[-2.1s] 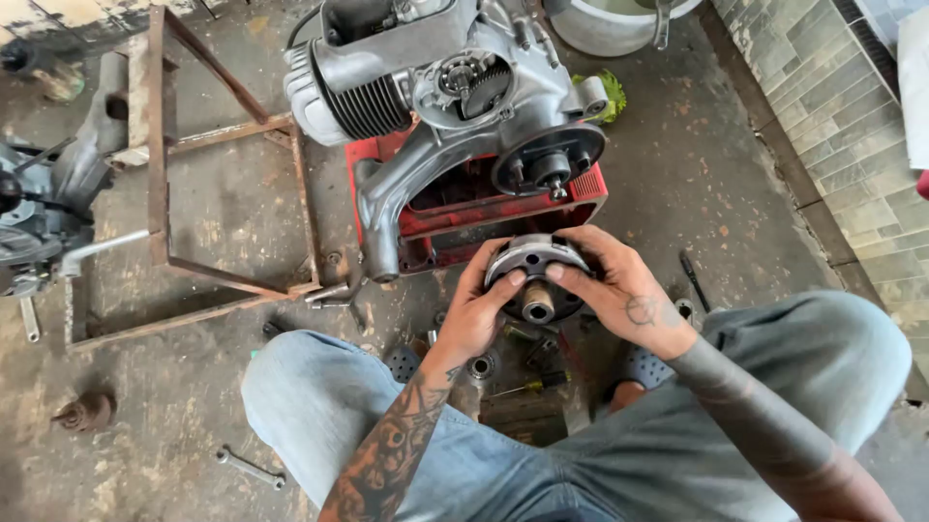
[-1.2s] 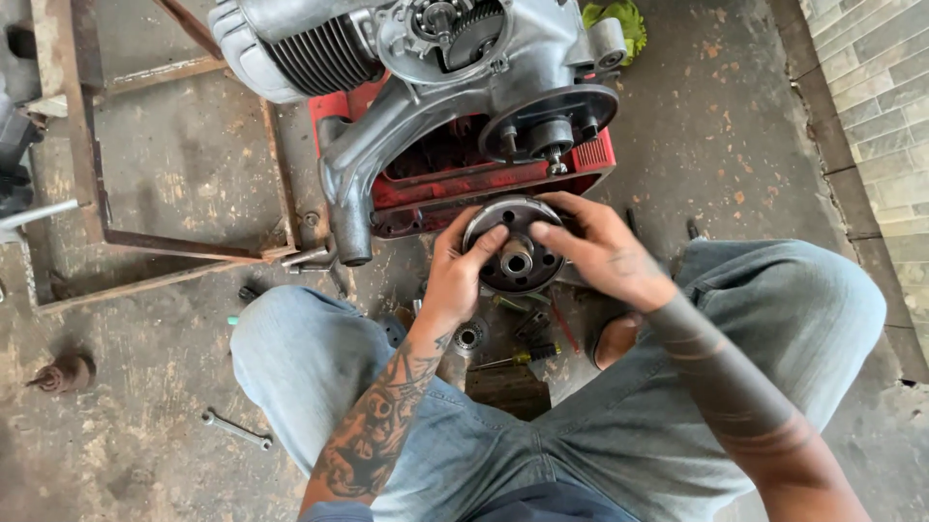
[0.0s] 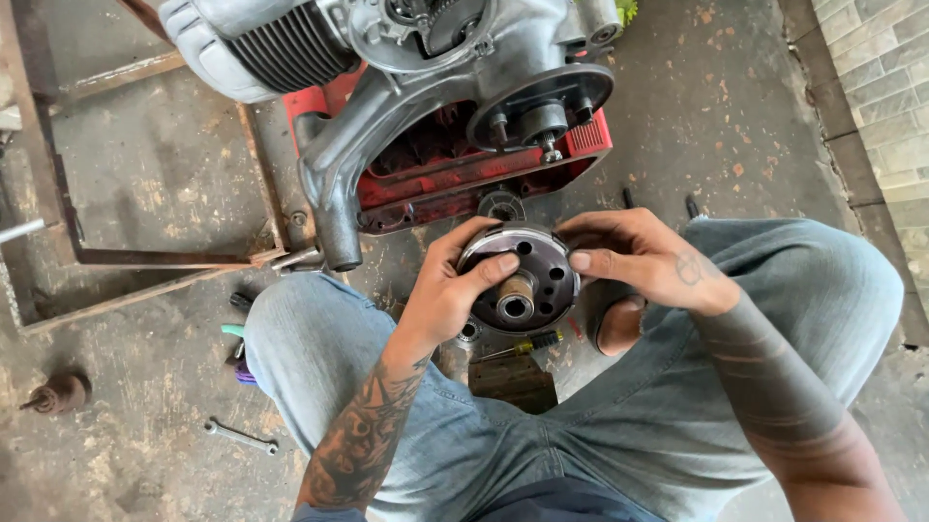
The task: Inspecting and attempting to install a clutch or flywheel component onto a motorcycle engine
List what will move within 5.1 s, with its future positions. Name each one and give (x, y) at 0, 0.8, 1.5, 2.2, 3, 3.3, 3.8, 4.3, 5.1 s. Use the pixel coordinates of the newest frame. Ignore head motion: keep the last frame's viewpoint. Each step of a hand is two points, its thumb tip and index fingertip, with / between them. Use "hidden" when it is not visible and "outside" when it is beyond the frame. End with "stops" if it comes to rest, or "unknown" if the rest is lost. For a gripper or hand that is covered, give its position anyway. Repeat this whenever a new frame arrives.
round clutch basket with spring cups: (517, 276) (487, 254) (433, 272) (435, 235) (461, 240) (467, 246) (473, 240) stops
perforated clutch hub plate with brass bushing: (517, 286) (490, 260) (440, 278) (443, 247) (466, 254) (471, 259) (477, 253) stops
left hand: (518, 264)/(512, 234) (485, 239)/(479, 216) (428, 266)/(413, 242) (414, 255)/(392, 219) (436, 251)/(411, 208) (442, 248)/(414, 207) (444, 244)/(418, 207) (446, 245)/(423, 216) (451, 245)/(435, 218)
right hand: (576, 259)/(551, 245) (528, 244)/(516, 211) (476, 257)/(452, 229) (481, 238)/(464, 198) (493, 232)/(484, 176) (501, 231)/(509, 192) (508, 222)/(514, 186) (507, 227)/(516, 195) (510, 228)/(528, 200)

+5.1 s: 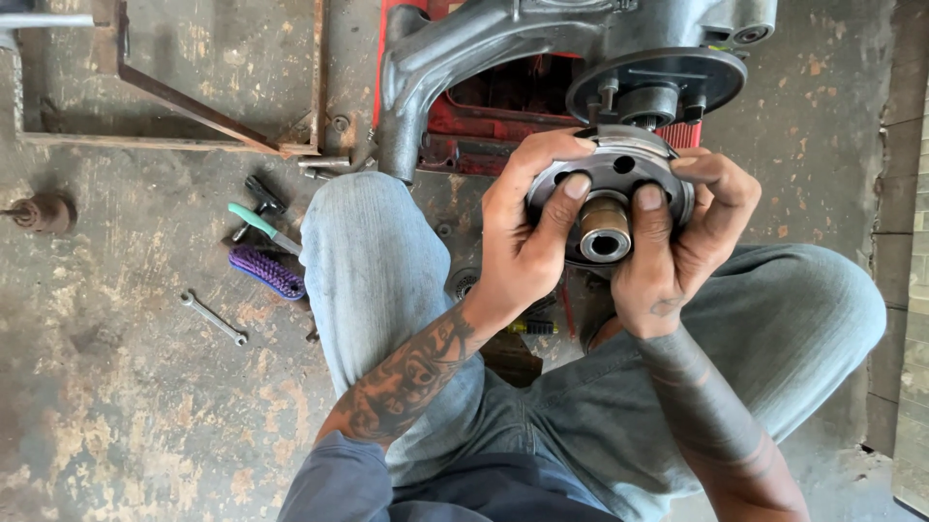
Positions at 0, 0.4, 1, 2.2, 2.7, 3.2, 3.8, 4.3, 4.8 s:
round clutch basket with spring cups: (610, 194) (588, 185) (621, 155) (586, 192) (598, 175) (607, 163) (624, 156) (628, 165) (617, 166)
perforated clutch hub plate with brass bushing: (607, 212) (589, 203) (620, 162) (589, 187) (601, 173) (611, 162) (626, 159) (630, 163) (620, 167)
left hand: (587, 187)/(584, 153) (567, 182)/(543, 112) (587, 184)/(597, 94) (564, 176)/(581, 139) (565, 178)/(574, 141) (577, 164)/(577, 114) (603, 192)/(593, 135) (625, 209)/(587, 129) (622, 204)/(577, 133)
right hand: (649, 193)/(689, 168) (627, 192)/(707, 102) (657, 167)/(672, 129) (623, 246)/(621, 229) (620, 237)/(621, 228) (633, 233)/(625, 224) (654, 231)/(646, 216) (637, 236)/(643, 221) (625, 227)/(634, 221)

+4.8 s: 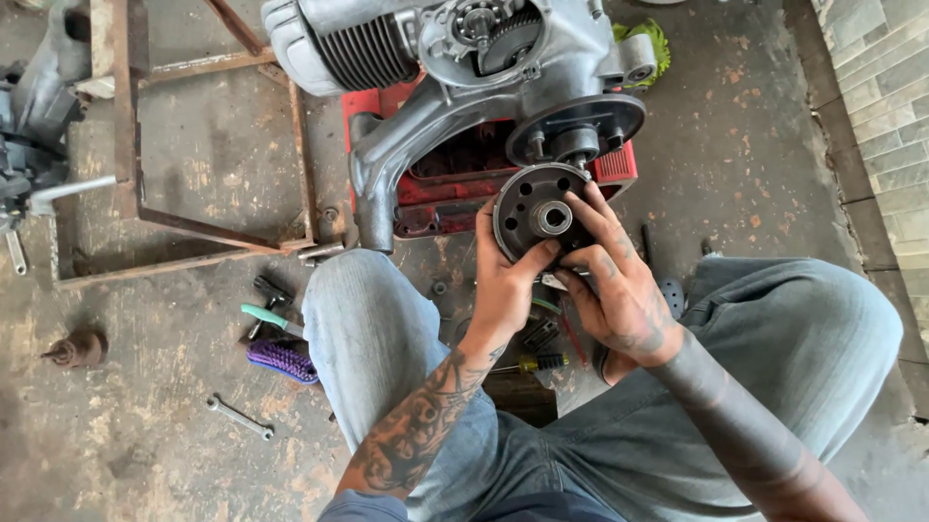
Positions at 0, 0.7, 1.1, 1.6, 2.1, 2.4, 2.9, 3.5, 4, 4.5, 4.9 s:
round clutch basket with spring cups: (546, 218) (558, 236) (567, 253) (558, 268) (555, 269) (555, 304) (579, 391) (538, 358) (520, 339) (494, 301) (497, 282)
perforated clutch hub plate with brass bushing: (549, 218) (559, 242) (567, 264) (557, 276) (554, 278) (556, 308) (580, 397) (538, 366) (522, 342) (498, 307) (500, 289)
left hand: (561, 247)/(512, 197) (561, 273)/(515, 194) (573, 310)/(537, 209) (560, 299)/(543, 233) (562, 298)/(534, 242) (562, 343)/(525, 281) (607, 471)/(557, 320) (574, 424)/(490, 326) (554, 386)/(494, 274) (522, 336)/(474, 259) (520, 306)/(474, 247)
right hand: (561, 265)/(568, 259) (583, 308)/(598, 179) (560, 315)/(583, 219) (544, 312)/(571, 231) (554, 313)/(572, 210) (563, 338)/(571, 217) (588, 433)/(579, 321) (596, 358)/(607, 283) (554, 301)/(545, 276) (524, 274)/(525, 254) (517, 253)/(530, 242)

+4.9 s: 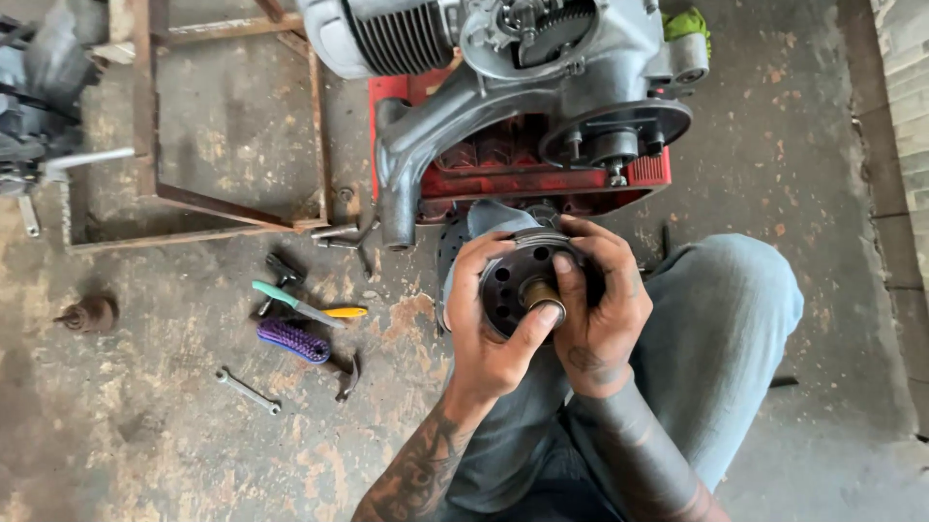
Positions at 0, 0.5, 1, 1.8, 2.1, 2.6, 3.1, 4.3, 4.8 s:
round clutch basket with spring cups: (534, 284) (539, 280) (554, 290) (577, 279) (573, 277) (578, 274) (578, 277) (588, 277) (576, 281)
perforated clutch hub plate with brass bushing: (537, 291) (543, 290) (557, 297) (577, 287) stops
left hand: (560, 312)/(514, 246) (570, 311)/(521, 242) (589, 327)/(533, 250) (594, 318)/(553, 238) (595, 318)/(554, 240) (594, 314)/(559, 236) (593, 312)/(554, 232) (607, 328)/(561, 213) (603, 330)/(571, 234)
right hand: (556, 254)/(571, 243) (568, 248)/(575, 244) (572, 268)/(569, 239) (592, 270)/(596, 238) (589, 270)/(607, 238) (600, 271)/(611, 254) (599, 278)/(615, 246) (578, 302)/(573, 243) (583, 286)/(611, 226)

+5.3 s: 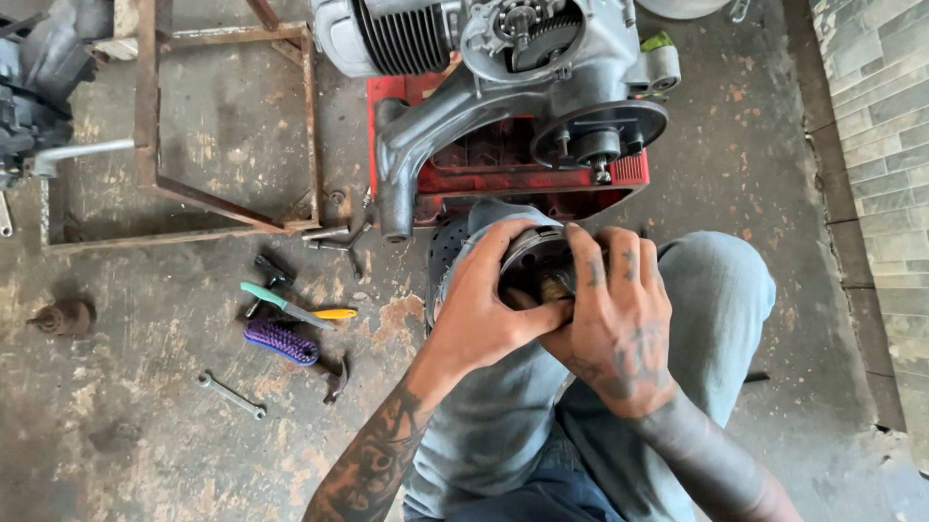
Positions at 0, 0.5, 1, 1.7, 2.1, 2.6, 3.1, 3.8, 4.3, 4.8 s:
round clutch basket with spring cups: (546, 273) (544, 274) (539, 273) (537, 281) (537, 288) (552, 336) (602, 451) (528, 393) (429, 309) (433, 296)
perforated clutch hub plate with brass bushing: (549, 283) (542, 281) (537, 281) (537, 286) (546, 294) (572, 356) (634, 512) (542, 424) (438, 304) (432, 282)
thin metal retaining ring: hidden hidden hidden hidden (541, 312) (565, 351) (636, 473) (605, 422) (551, 313) (500, 286)
left hand: (569, 310)/(549, 223) (564, 302)/(547, 227) (560, 302)/(543, 232) (556, 302)/(541, 238) (547, 304)/(529, 237) (546, 335)/(535, 279) (590, 445)/(574, 388) (531, 402)/(508, 344) (426, 310)/(409, 276) (432, 295)/(419, 270)
right hand: (551, 294)/(572, 220) (544, 275)/(567, 221) (541, 284)/(571, 225) (552, 330)/(531, 268) (587, 294)/(557, 262) (605, 330)/(580, 318) (649, 450)/(648, 438) (647, 378)/(651, 366) (547, 300)/(546, 290) (513, 288)/(522, 269)

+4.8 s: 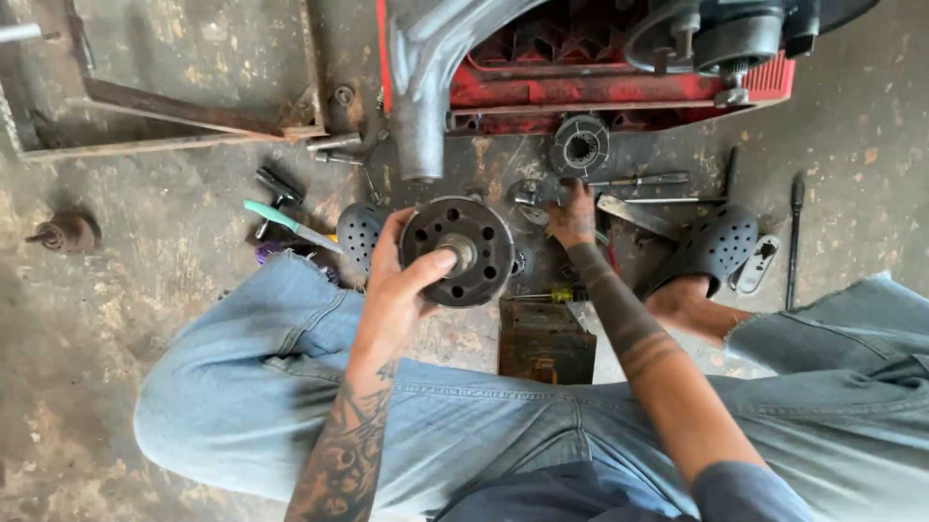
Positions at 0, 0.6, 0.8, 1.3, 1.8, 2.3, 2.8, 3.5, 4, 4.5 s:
round clutch basket with spring cups: (456, 252) (551, 266) (559, 269) (561, 281) (542, 264) (464, 246) (467, 247) (468, 228) (470, 229) (473, 234)
perforated clutch hub plate with brass bushing: (456, 252) (557, 274) (574, 285) (571, 295) (626, 268) (653, 193) (613, 167) (590, 165) stops
thin metal retaining ring: (534, 202) (516, 193) (516, 193) (516, 193) (516, 193) (516, 193) (516, 193) hidden hidden hidden
left hand: (455, 258)/(436, 210) (548, 266)/(531, 233) (519, 240)/(541, 230) (528, 244)/(554, 230) (511, 236)/(534, 221) (412, 230)/(418, 217) (419, 228)/(429, 224) (420, 212)/(439, 198) (448, 220)/(444, 199) (446, 222)/(444, 203)
right hand: (549, 204)/(563, 181) (534, 291)/(547, 246) (549, 294)/(562, 258) (555, 301)/(562, 274) (625, 283)/(647, 248) (650, 196)/(660, 184) (613, 176)/(625, 156) (507, 195)/(482, 195) (473, 197)/(484, 167) (493, 227)/(489, 198)

